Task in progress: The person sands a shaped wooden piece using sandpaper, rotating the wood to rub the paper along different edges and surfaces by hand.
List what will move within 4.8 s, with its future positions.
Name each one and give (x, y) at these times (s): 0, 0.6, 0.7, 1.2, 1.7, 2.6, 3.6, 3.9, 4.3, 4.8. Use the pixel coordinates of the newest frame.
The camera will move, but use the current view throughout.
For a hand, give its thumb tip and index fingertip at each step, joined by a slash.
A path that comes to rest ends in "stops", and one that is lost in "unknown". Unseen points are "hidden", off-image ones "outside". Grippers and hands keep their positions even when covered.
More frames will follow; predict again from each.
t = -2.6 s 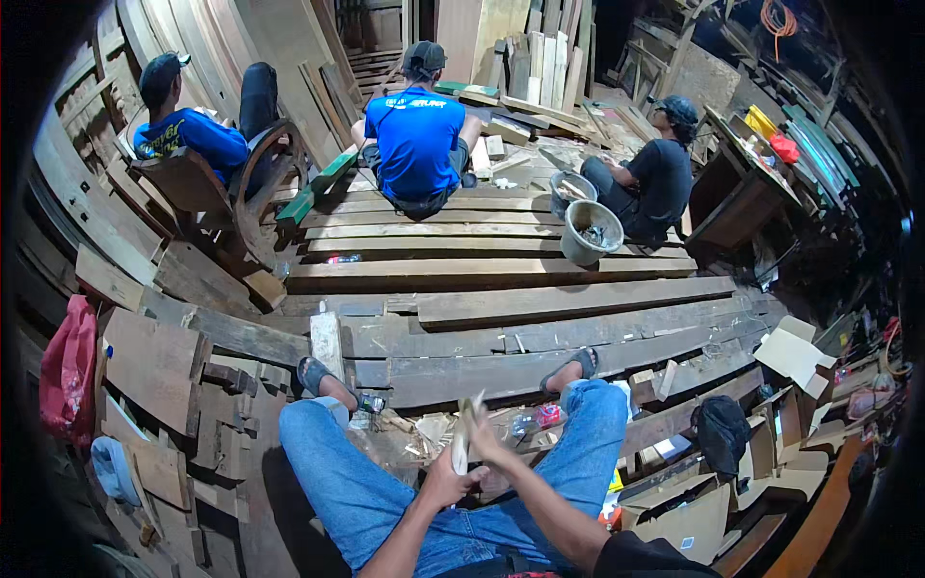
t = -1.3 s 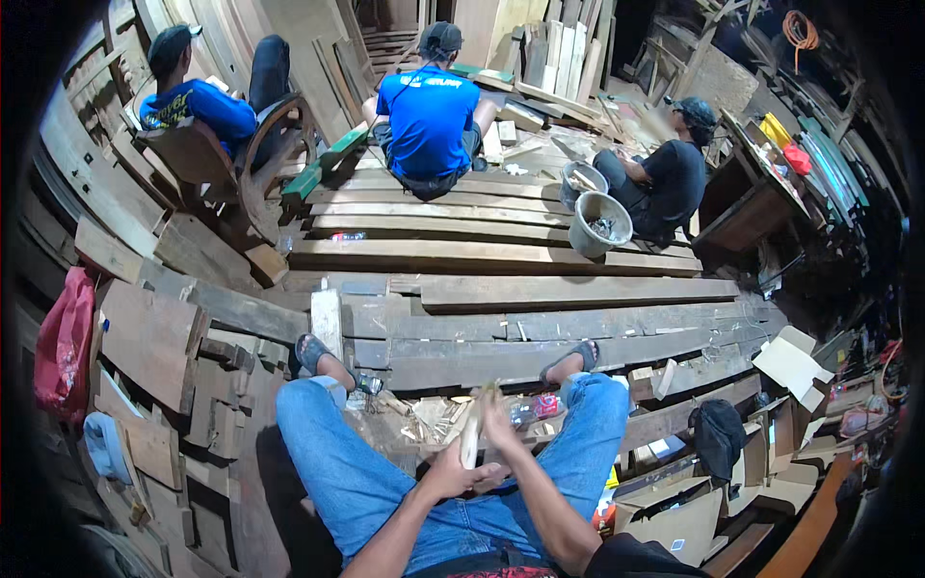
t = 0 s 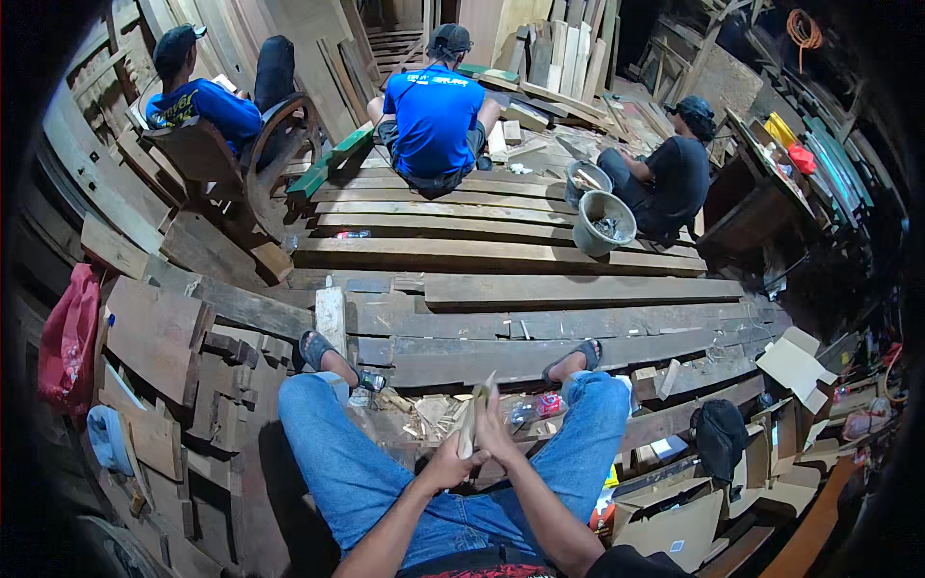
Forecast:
folded sandpaper: (480, 396) (494, 387) (470, 417) (489, 392) (467, 418) (476, 394) (480, 387) (476, 391) (473, 400) (450, 416)
left hand: (491, 456)/(479, 435) (500, 469)/(479, 439) (492, 462)/(474, 433) (485, 464)/(472, 440) (483, 451)/(469, 432) (487, 462)/(471, 432) (482, 455)/(466, 436) (483, 459)/(468, 443) (487, 456)/(479, 436) (471, 447)/(457, 433)
right hand: (472, 405)/(481, 384) (487, 394)/(482, 387) (466, 444)/(466, 416) (487, 394)/(478, 398) (469, 422)/(467, 413) (471, 404)/(482, 393) (466, 399)/(472, 389) (472, 399)/(482, 387) (470, 409)/(480, 399) (450, 412)/(462, 405)

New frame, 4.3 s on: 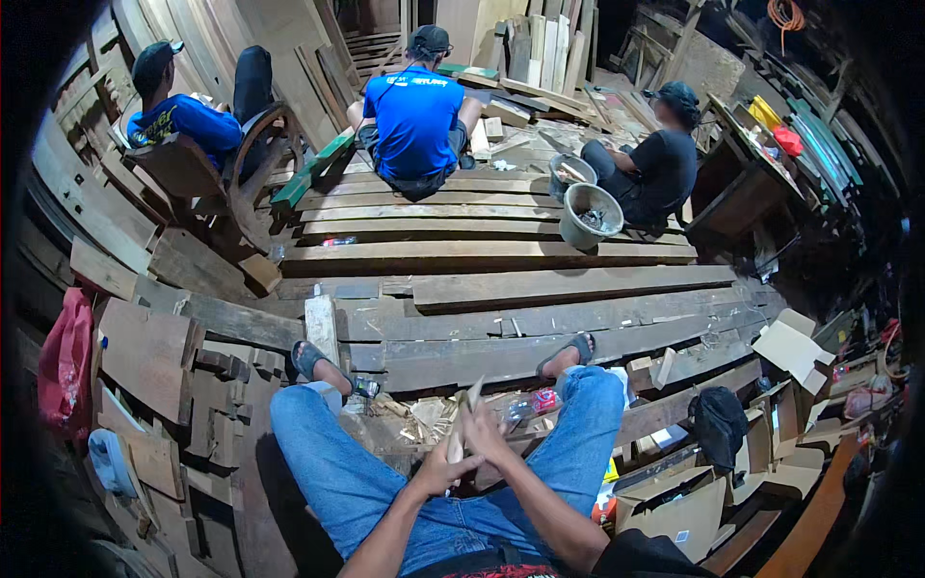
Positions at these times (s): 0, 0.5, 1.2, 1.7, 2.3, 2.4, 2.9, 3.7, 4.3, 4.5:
pale tapered wooden piece: (460, 426) (449, 415) (444, 413) (447, 412) (445, 424) (445, 417) (447, 418) (440, 415) (452, 415) (458, 431)
folded sandpaper: (464, 402) (442, 420) (444, 407) (447, 413) (450, 396) (449, 416) (462, 389) (449, 422) (453, 422) (477, 392)
left hand: (481, 458)/(472, 438) (465, 450)/(450, 437) (464, 450)/(457, 446) (471, 455)/(453, 434) (477, 463)/(449, 434) (480, 463)/(447, 438) (479, 461)/(450, 441) (470, 455)/(450, 437) (476, 461)/(454, 432) (483, 466)/(463, 446)
right hand: (461, 412)/(471, 401) (441, 416)/(454, 408) (445, 412)/(448, 403) (445, 419)/(454, 409) (451, 401)/(455, 393) (442, 423)/(453, 400) (460, 396)/(456, 390) (451, 422)/(449, 415) (455, 429)/(453, 418) (469, 404)/(468, 405)

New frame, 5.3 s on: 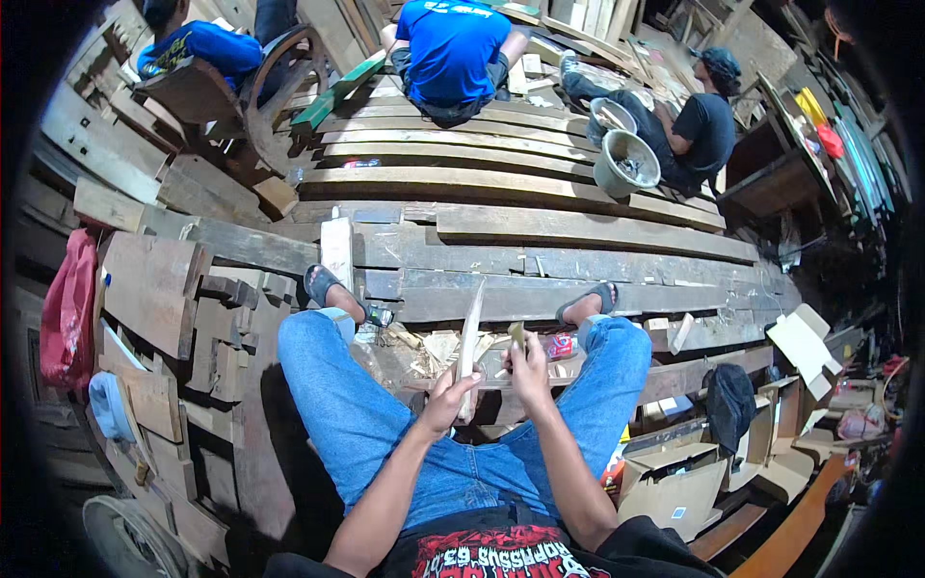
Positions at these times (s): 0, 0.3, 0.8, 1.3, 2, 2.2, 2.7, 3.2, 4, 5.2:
pale tapered wooden piece: (468, 351) (456, 346) (453, 349) (468, 353) (479, 361) (485, 364) (494, 358) (490, 360) (465, 344) (454, 360)
folded sandpaper: (517, 334) (495, 362) (506, 349) (506, 354) (506, 354) (520, 349) (543, 343) (544, 345) (508, 364) (514, 358)
left hand: (475, 376)/(479, 372) (469, 367)/(474, 367) (464, 364)/(469, 361) (461, 358)/(479, 366) (467, 361)/(479, 386) (474, 362)/(488, 386) (476, 370)/(485, 372) (461, 362)/(469, 367) (449, 353)/(460, 350) (461, 358)/(464, 368)
right hand: (513, 344)/(510, 335) (495, 372)/(499, 349) (494, 351)/(495, 349) (492, 354)/(493, 355) (477, 362)/(499, 328) (491, 348)/(504, 330) (528, 331)/(526, 333) (527, 332)/(527, 336) (490, 357)/(497, 348) (494, 348)/(496, 358)

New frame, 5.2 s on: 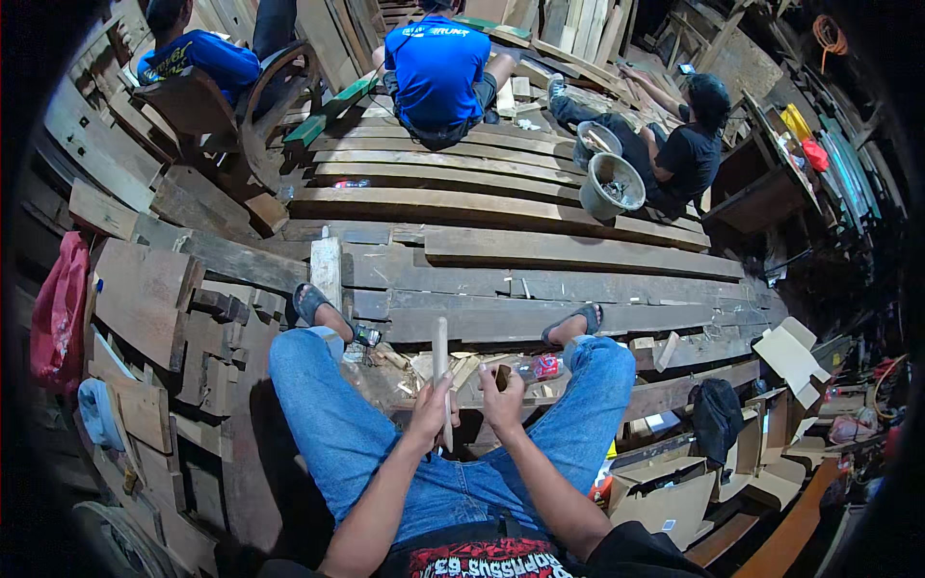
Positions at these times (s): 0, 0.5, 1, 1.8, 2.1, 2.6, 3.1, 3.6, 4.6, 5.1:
folded sandpaper: (502, 377) (500, 375) (496, 374) (493, 375) (489, 376) (484, 378) (480, 380) stops
left hand: (450, 377)/(453, 387) (438, 374)/(454, 371) (420, 368)/(439, 386) (427, 367)/(442, 382) (435, 371)/(445, 377) (428, 370)/(439, 375) (423, 370)/(443, 384) (442, 376)/(449, 383) (452, 389)/(455, 381) (442, 382)/(452, 384)
right hand: (482, 367)/(484, 377) (482, 365)/(481, 374) (479, 367)/(479, 373) (475, 372)/(477, 378) (472, 375)/(473, 376) (465, 376)/(468, 378) (461, 381)/(465, 380) (476, 369)/(472, 378) (464, 379)/(468, 376) (462, 376)/(468, 375)

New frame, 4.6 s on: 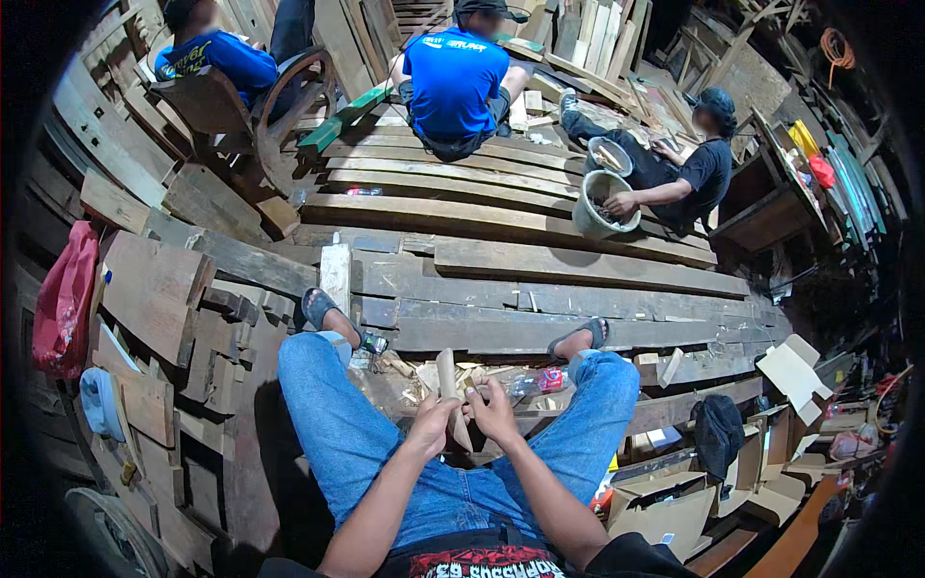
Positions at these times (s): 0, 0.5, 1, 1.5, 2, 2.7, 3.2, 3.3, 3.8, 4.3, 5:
pale tapered wooden piece: (449, 397) (448, 392) (464, 402) (459, 404) (463, 405) (459, 405) (464, 411) (463, 412) (469, 409) (481, 426) (462, 412)
folded sandpaper: (480, 392) (480, 389) (487, 379) (473, 384) (483, 383) (475, 383) (478, 382) (475, 386) (493, 373) (484, 379) (501, 358)
left hand: (458, 398)/(460, 391) (448, 391)/(457, 394) (461, 400)/(466, 386) (455, 390)/(469, 398) (451, 385)/(475, 392) (452, 390)/(468, 402) (453, 392)/(474, 408) (457, 395)/(475, 409) (448, 393)/(471, 400) (484, 418)/(486, 432) (464, 417)/(476, 397)
right hand: (469, 389)/(473, 386) (468, 386)/(473, 385) (482, 378)/(487, 387) (471, 381)/(482, 398) (478, 382)/(495, 398) (472, 375)/(489, 379) (472, 376)/(515, 365) (477, 375)/(517, 370) (484, 366)/(507, 371) (467, 377)/(471, 374) (501, 359)/(499, 361)

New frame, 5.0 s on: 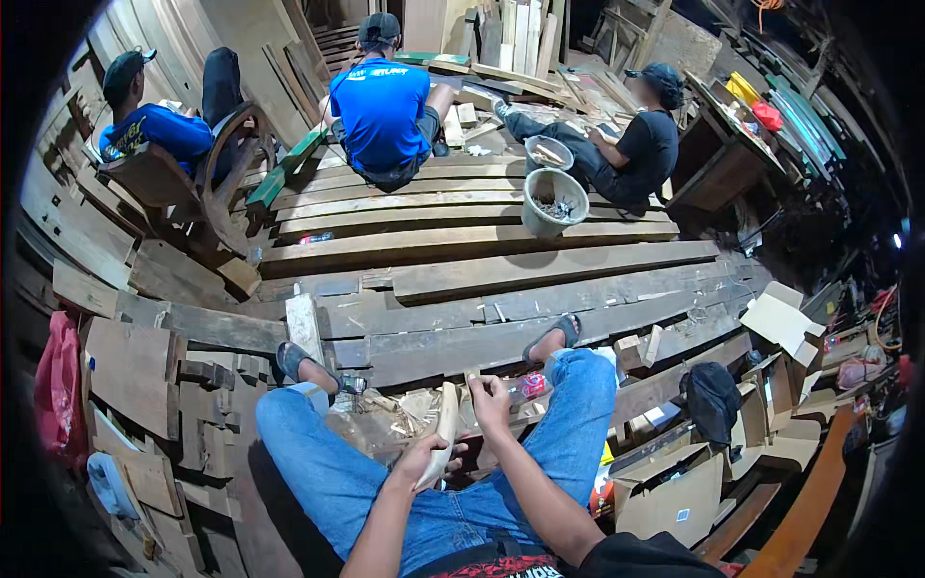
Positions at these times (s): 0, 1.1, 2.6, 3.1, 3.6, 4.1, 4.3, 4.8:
folded sandpaper: (473, 377) (457, 385) (443, 409) (447, 401) (458, 388) (468, 377) (466, 378) (461, 384)
left hand: (446, 442)/(456, 419) (433, 426)/(444, 424) (469, 448)/(454, 434) (477, 458)/(458, 420) (484, 464)/(458, 424) stops
right hand: (473, 377)/(473, 380) (458, 384)/(461, 387) (442, 405)/(461, 410) (448, 399)/(464, 412) (458, 389)/(476, 400) (467, 375)/(486, 372) (463, 373)/(485, 361) (457, 383)/(480, 368)

